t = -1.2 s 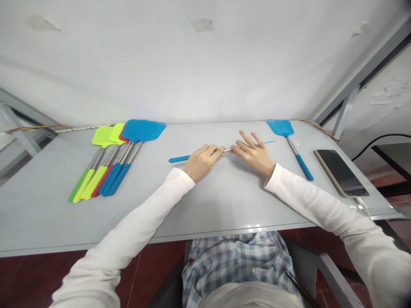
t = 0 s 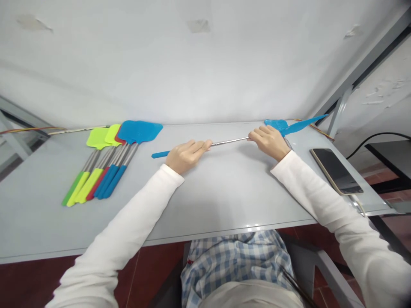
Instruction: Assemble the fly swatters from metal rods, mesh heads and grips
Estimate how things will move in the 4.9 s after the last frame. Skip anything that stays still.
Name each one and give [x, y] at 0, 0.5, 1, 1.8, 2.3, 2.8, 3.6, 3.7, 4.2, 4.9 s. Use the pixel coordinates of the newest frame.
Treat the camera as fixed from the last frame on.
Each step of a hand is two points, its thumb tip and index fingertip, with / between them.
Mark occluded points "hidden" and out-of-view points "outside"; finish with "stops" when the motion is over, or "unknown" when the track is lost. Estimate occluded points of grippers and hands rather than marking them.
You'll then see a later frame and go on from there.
blue telescopic fly swatter: [241, 139] [234, 132] [226, 128] [236, 135] [228, 142] [228, 143] [234, 149] [231, 148] [219, 138] [253, 142]
left hand: [206, 149]/[209, 145] [184, 142]/[187, 139] [172, 137]/[167, 138] [196, 144]/[189, 149] [200, 146]/[191, 149] [200, 148]/[192, 147] [223, 154]/[214, 158] [222, 152]/[214, 156] [220, 151]/[226, 147] [205, 153]/[208, 151]
right hand: [249, 136]/[250, 140] [272, 125]/[274, 129] [277, 122]/[276, 125] [259, 131]/[260, 136] [249, 141]/[249, 136] [252, 142]/[255, 142] [240, 148]/[234, 151] [241, 148]/[233, 147] [234, 154]/[233, 149] [254, 148]/[257, 150]

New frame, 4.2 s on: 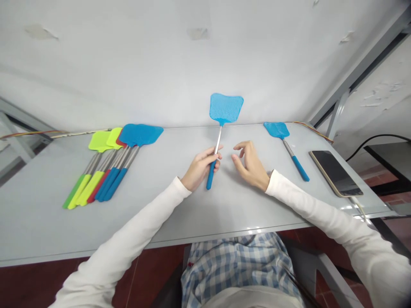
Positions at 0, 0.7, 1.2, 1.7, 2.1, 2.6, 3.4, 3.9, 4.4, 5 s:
blue telescopic fly swatter: [218, 141] [252, 144] [281, 146] [280, 146] [282, 146] [279, 144] stops
blue telescopic fly swatter: [131, 156] [131, 156] [129, 158] [158, 143] [193, 147] [221, 148] [226, 142] [235, 141] [246, 136] [240, 132]
left hand: [219, 154]/[226, 149] [204, 155]/[208, 154] [142, 145]/[146, 155] [162, 145]/[164, 140] [194, 149]/[197, 144] [221, 151]/[221, 146] [212, 149]/[212, 151] [214, 147]/[215, 140] [203, 146]/[205, 145] [195, 143]/[190, 142]
right hand: [233, 156]/[232, 152] [254, 150]/[256, 152] [280, 150]/[284, 149] [281, 151]/[284, 150] [282, 149]/[288, 145] [240, 149]/[235, 140] [250, 144]/[248, 144] [241, 141]/[242, 143] [273, 133]/[271, 139] [263, 130]/[260, 130]

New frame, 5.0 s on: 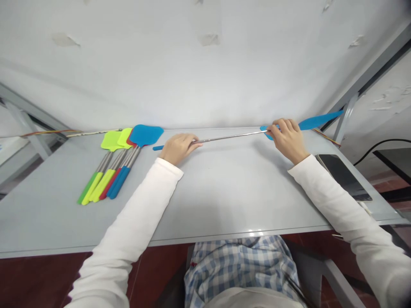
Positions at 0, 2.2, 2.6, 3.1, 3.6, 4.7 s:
blue telescopic fly swatter: [247, 134] [231, 148] [229, 152] [217, 136] [211, 140] [278, 149]
left hand: [202, 145]/[197, 143] [215, 152]/[209, 152] [225, 156]/[221, 155] [221, 142]/[218, 143] [217, 140]/[220, 147] [145, 154]/[137, 152]

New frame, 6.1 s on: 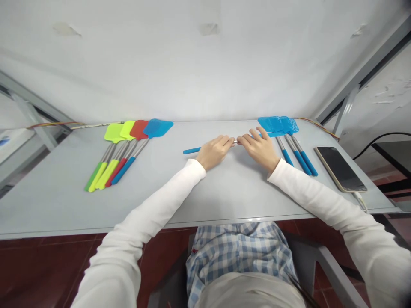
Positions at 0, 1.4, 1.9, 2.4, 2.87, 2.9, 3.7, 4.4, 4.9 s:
blue telescopic fly swatter: [234, 141] [237, 132] [248, 130] [237, 145] [231, 144] [230, 143] [238, 138] [274, 143] [275, 142]
blue telescopic fly swatter: [140, 148] [140, 148] [140, 148] [140, 148] [140, 148] [140, 148] [140, 148] [142, 147] [162, 136]
left hand: [233, 146]/[234, 142] [185, 145]/[186, 142] [195, 144]/[190, 145] [227, 149]/[219, 148] [220, 148]/[213, 148] [220, 148]/[213, 149] [244, 153]/[250, 154] [149, 147]/[140, 152] [158, 143]/[159, 140]
right hand: [241, 143]/[235, 142] [280, 128]/[278, 125] [289, 122]/[287, 126] [247, 143]/[249, 143] [259, 136]/[258, 141] [258, 136]/[257, 141] [236, 141]/[239, 147] [273, 142]/[276, 144] [273, 142]/[277, 142]

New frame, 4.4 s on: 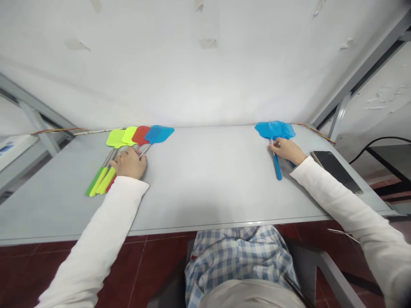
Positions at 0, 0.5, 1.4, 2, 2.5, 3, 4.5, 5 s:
blue telescopic fly swatter: [272, 147] [273, 146] hidden hidden [283, 148] stops
blue telescopic fly swatter: [144, 151] [163, 141] [232, 136] [242, 142] [233, 139] [226, 141] [225, 147] [216, 135]
left hand: [150, 152]/[141, 156] [159, 148]/[160, 145] [197, 145]/[205, 143] [200, 148]/[205, 146] [180, 151]/[183, 148] [170, 151]/[174, 147] [218, 152]/[219, 149] [225, 133]/[225, 138]
right hand: [271, 146]/[274, 148] [271, 146]/[275, 146] [265, 135]/[264, 136] [244, 140]/[248, 143] [269, 133]/[271, 129] [284, 137]/[289, 139] [256, 138]/[244, 140] [229, 157]/[229, 153]

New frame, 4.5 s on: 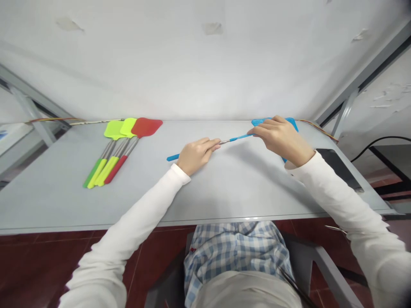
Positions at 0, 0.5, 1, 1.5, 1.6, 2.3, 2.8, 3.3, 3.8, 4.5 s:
blue telescopic fly swatter: [228, 141] [218, 128] [259, 139] [264, 144] stops
red telescopic fly swatter: [131, 146] [131, 146] [131, 146] [141, 144] [163, 139] [237, 134] [241, 134] [239, 133] [238, 139] [231, 139]
left hand: [219, 146]/[220, 144] [227, 127]/[227, 132] [158, 147]/[150, 142] [139, 149]/[136, 146] [158, 146]/[156, 141] [203, 139]/[210, 137] [194, 141]/[201, 139] [187, 141]/[189, 138] [200, 146]/[203, 143] [204, 144]/[204, 142]
right hand: [259, 133]/[247, 135] [231, 152]/[231, 148] [264, 153]/[263, 151] [269, 155]/[270, 150] [262, 153]/[261, 147] [259, 136]/[262, 136] [261, 132]/[264, 135] [278, 131]/[275, 122] [263, 139]/[269, 140] [274, 130]/[271, 137]

